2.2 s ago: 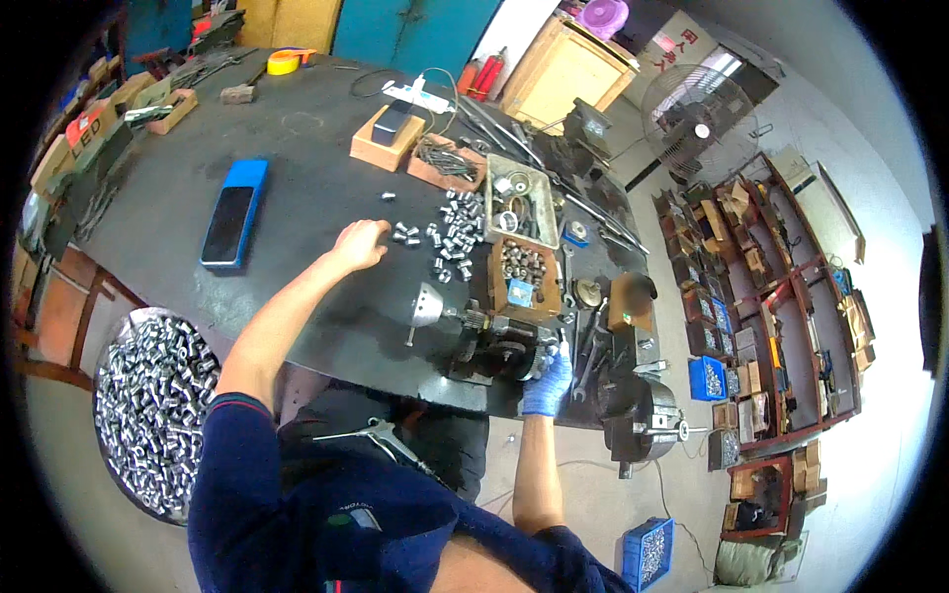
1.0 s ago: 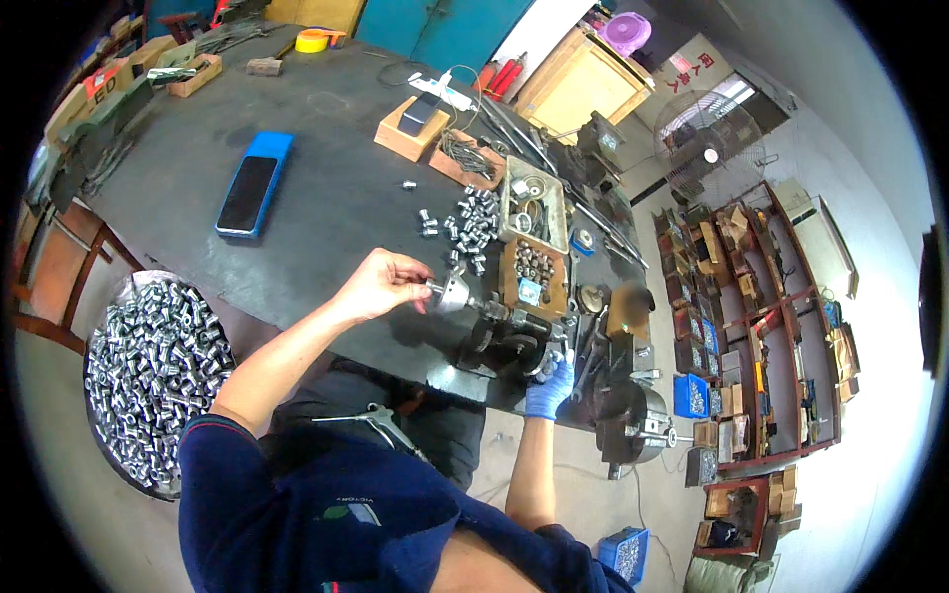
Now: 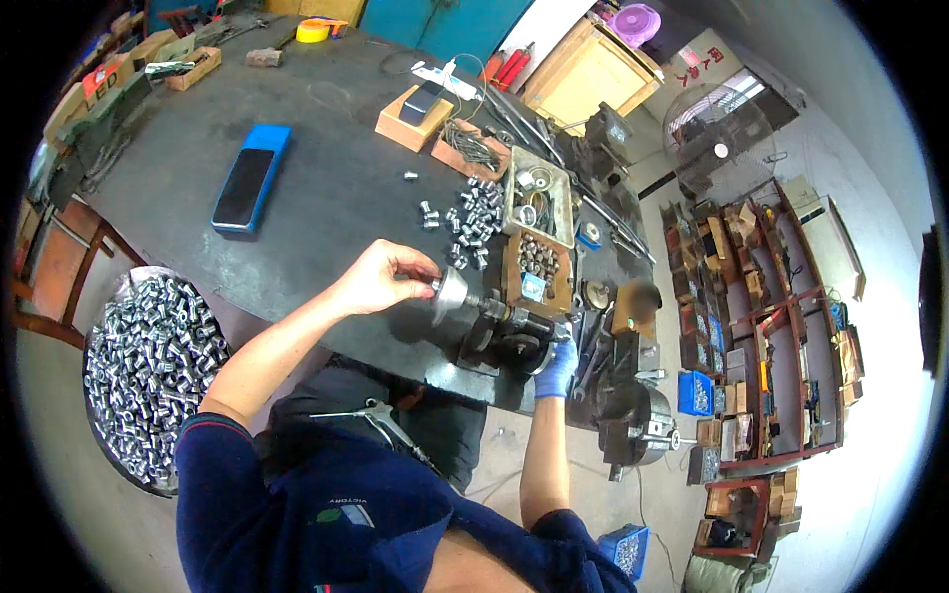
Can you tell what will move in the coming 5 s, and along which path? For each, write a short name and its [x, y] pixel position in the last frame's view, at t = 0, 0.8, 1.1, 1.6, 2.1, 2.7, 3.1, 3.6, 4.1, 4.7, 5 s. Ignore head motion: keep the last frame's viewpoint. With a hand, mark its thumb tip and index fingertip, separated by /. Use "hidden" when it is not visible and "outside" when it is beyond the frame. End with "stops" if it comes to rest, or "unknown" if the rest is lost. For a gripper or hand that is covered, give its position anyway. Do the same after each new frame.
hand-cranked spindle with silver chuck: [451, 294] [438, 293] [440, 288] [435, 291] [409, 283] [392, 275] [431, 287] [449, 284] stops
small chrome fitting: [434, 285] [423, 284] [412, 274] hidden hidden hidden hidden hidden hidden hidden hidden
small chrome fitting: [430, 225] [430, 225] [430, 225] [430, 225] [426, 219] [406, 230] [390, 252] [382, 266] [431, 282] stops
left hand: [430, 292]/[436, 276] [419, 284]/[421, 276] [405, 274]/[406, 265] [148, 343]/[141, 328] [418, 225]/[421, 218] [402, 225]/[401, 220] [383, 248]/[387, 245] [381, 259]/[374, 263] [427, 282]/[430, 277] [423, 291]/[431, 276] [428, 295]/[435, 278]
right hand: [565, 330]/[553, 323] [623, 357]/[602, 354] [571, 316]/[561, 317] [619, 362]/[600, 358] [560, 338]/[548, 339] [559, 345]/[543, 347] [573, 352]/[557, 353] [577, 350]/[559, 353] [577, 352]/[559, 354] [632, 335]/[606, 336] [609, 290]/[593, 297]

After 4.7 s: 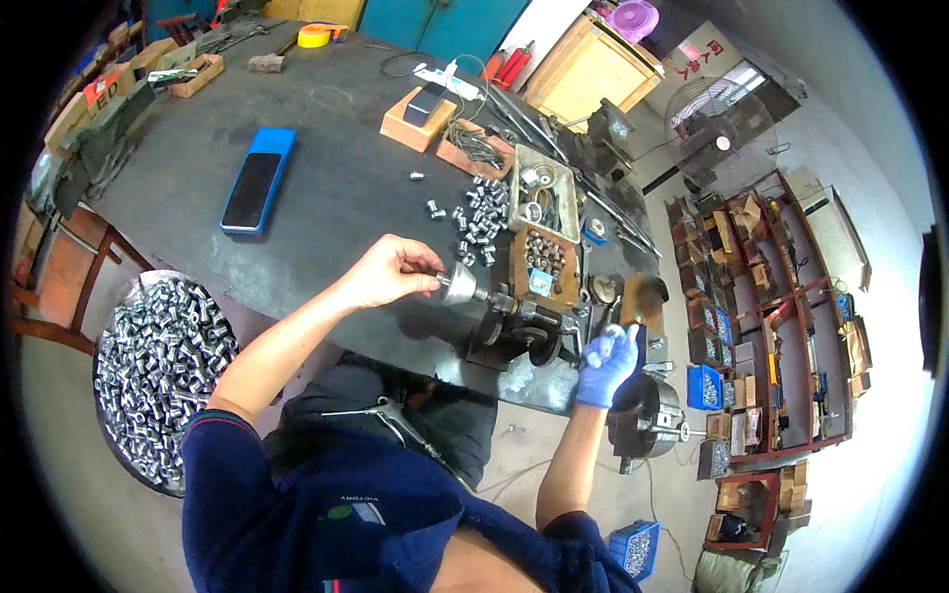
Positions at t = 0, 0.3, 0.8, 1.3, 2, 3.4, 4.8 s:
left hand: [435, 287]/[442, 272] [440, 291]/[446, 274] [442, 283]/[445, 274] [447, 271]/[448, 274] [179, 336]/[170, 336] [422, 274]/[427, 268] [440, 284]/[445, 273]
right hand: [641, 329]/[615, 331] [617, 285]/[602, 292] [582, 297]/[574, 298] [638, 353]/[613, 349] [632, 308]/[613, 305] [590, 358]/[573, 358] [618, 350]/[595, 351]

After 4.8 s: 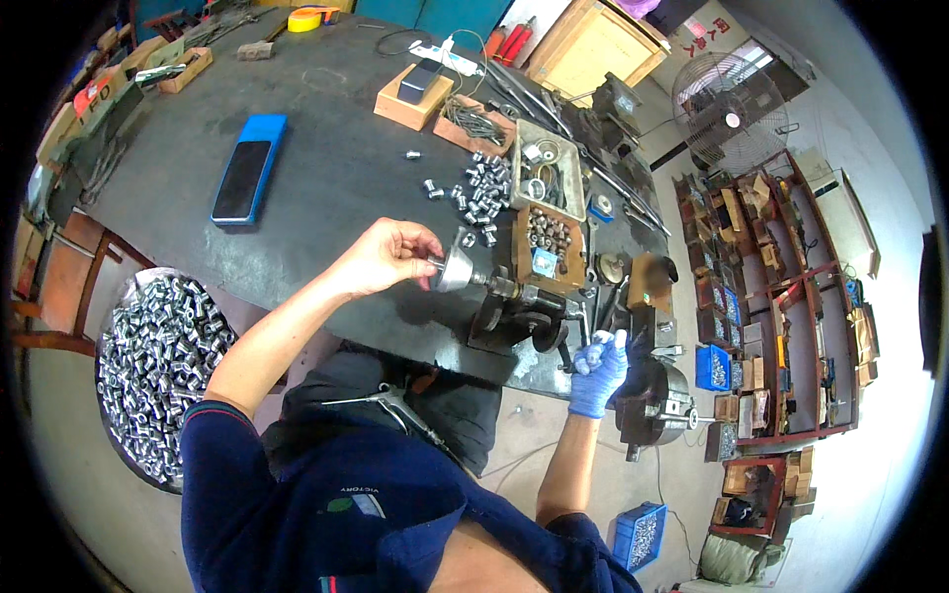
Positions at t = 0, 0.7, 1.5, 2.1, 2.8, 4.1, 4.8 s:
hand-cranked spindle with silver chuck: [457, 270] [458, 267] [457, 267] [465, 260] [462, 268] [405, 296] [420, 275]
small chrome fitting: [436, 264] [439, 263] [438, 263] [361, 261] hidden hidden hidden
handful of chrome fittings: [483, 200] [483, 200] [483, 200] [483, 200] [483, 200] [479, 202] [444, 248]
left hand: [435, 269]/[441, 257] [436, 267]/[439, 257] [439, 252]/[435, 258] [360, 248]/[362, 249] [156, 317]/[147, 306] [489, 212]/[489, 196] [459, 246]/[457, 235]
right hand: [626, 335]/[602, 336] [589, 305]/[573, 307] [647, 288]/[628, 287] [605, 275]/[595, 277] [604, 343]/[584, 342] [585, 340]/[567, 338] [584, 334]/[568, 334]

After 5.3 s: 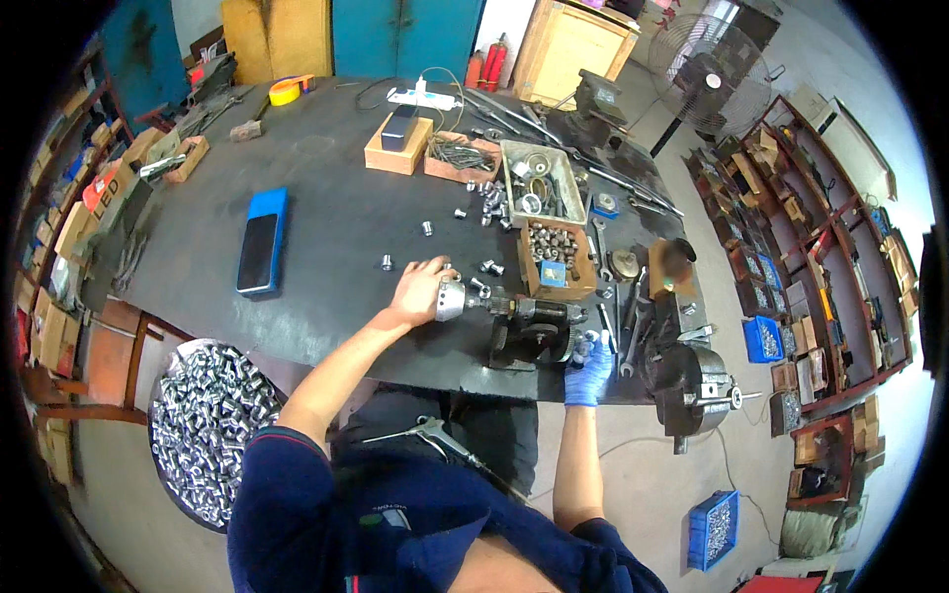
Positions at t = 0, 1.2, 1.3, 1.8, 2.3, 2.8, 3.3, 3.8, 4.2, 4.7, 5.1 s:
hand-cranked spindle with silver chuck: [449, 299] [474, 298] [475, 297] [483, 294] [482, 292] [474, 298] [479, 295] [470, 300] stops
small chrome fitting: [387, 262] [414, 247] [410, 246] [438, 293] [443, 294] [443, 296] [447, 293] [443, 294] [439, 291] [434, 295] [262, 360]
left hand: [450, 292]/[454, 278] [410, 265]/[410, 258] [408, 263]/[404, 258] [425, 292]/[435, 284] [435, 296]/[442, 288] [437, 307]/[444, 292] [442, 300]/[446, 289] [440, 298]/[440, 299] [435, 278]/[432, 303] [427, 285]/[432, 291] [257, 356]/[258, 358]
right hand: [608, 333]/[596, 336] [616, 332]/[599, 338] [616, 331]/[599, 338] [622, 325]/[603, 332] [636, 339]/[614, 344] [661, 280]/[635, 287] [615, 316]/[596, 320] [614, 330]/[596, 333] [639, 263]/[625, 271] [605, 307]/[592, 311] [663, 296]/[640, 293]

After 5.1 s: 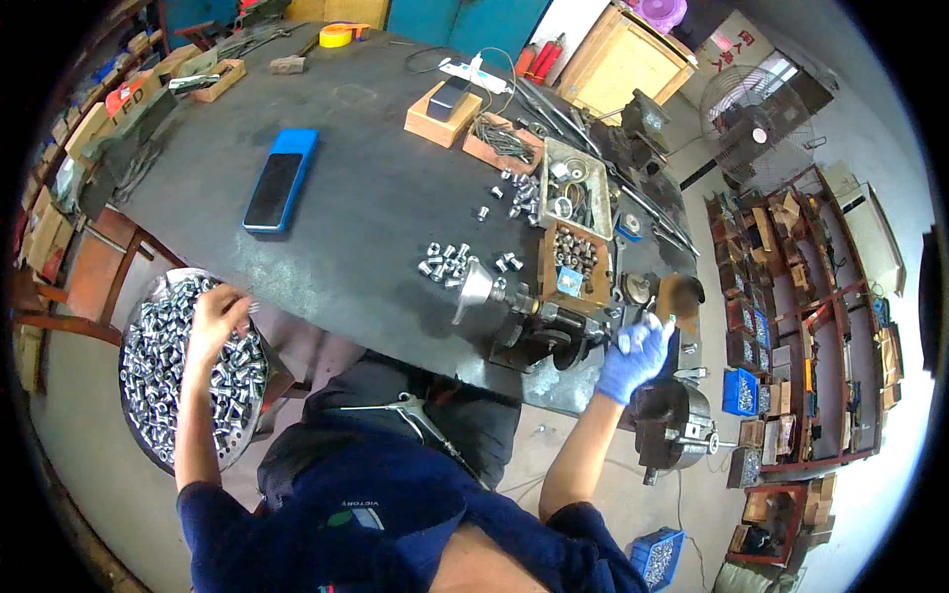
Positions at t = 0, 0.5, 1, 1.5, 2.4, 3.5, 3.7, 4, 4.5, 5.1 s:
hand-cranked spindle with silver chuck: [476, 285] [480, 279] [482, 287] [490, 284] [486, 284] [490, 274] [493, 271] [487, 275] stops
small chrome fitting: [426, 268] [426, 268] [428, 278] [459, 280] [460, 278] [467, 275] [465, 273] [464, 275] [461, 277] [457, 279]
left hand: [248, 302]/[249, 303] [410, 262]/[390, 262] [422, 287]/[419, 281] [450, 281]/[455, 272] [457, 280]/[461, 275] [465, 272]/[470, 271] [464, 274]/[466, 275] [463, 272]/[465, 274] [462, 269]/[450, 286] [459, 264]/[451, 292]
right hand: [673, 328]/[653, 320] [618, 343]/[599, 345] [619, 357]/[601, 355] [621, 353]/[600, 356] [627, 353]/[604, 354] [635, 287]/[620, 296] [609, 316]/[598, 318] [635, 357]/[614, 362] [639, 359]/[614, 361] [669, 329]/[652, 339]

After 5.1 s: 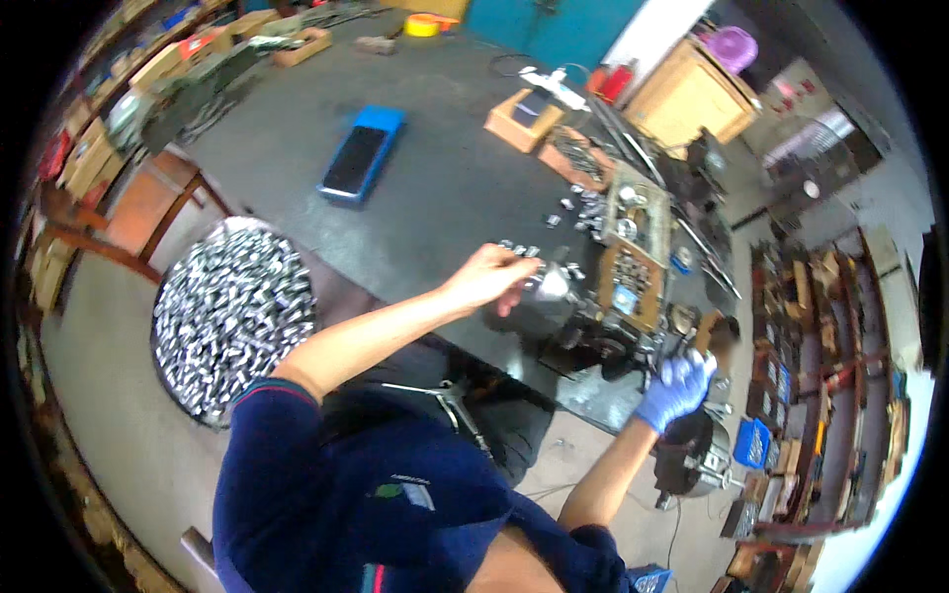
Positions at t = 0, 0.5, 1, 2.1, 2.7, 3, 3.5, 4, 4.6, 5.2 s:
small chrome fitting: [534, 276] [394, 265] hidden hidden hidden hidden hidden hidden hidden hidden
left hand: [538, 263]/[524, 287] [393, 264]/[385, 269] [403, 256]/[406, 241] [531, 275]/[537, 267] [537, 269]/[538, 274] [536, 275]/[540, 274] [528, 287]/[538, 273] [533, 280]/[539, 273] [533, 280]/[537, 273] [543, 258]/[530, 280]
right hand: [709, 360]/[693, 367] [662, 362]/[648, 364] [660, 370]/[643, 372] [657, 370]/[641, 371] [660, 364]/[644, 366] [663, 371]/[647, 372] [712, 335]/[691, 333] [652, 331]/[638, 331] [646, 348]/[636, 345] [710, 337]/[697, 334]

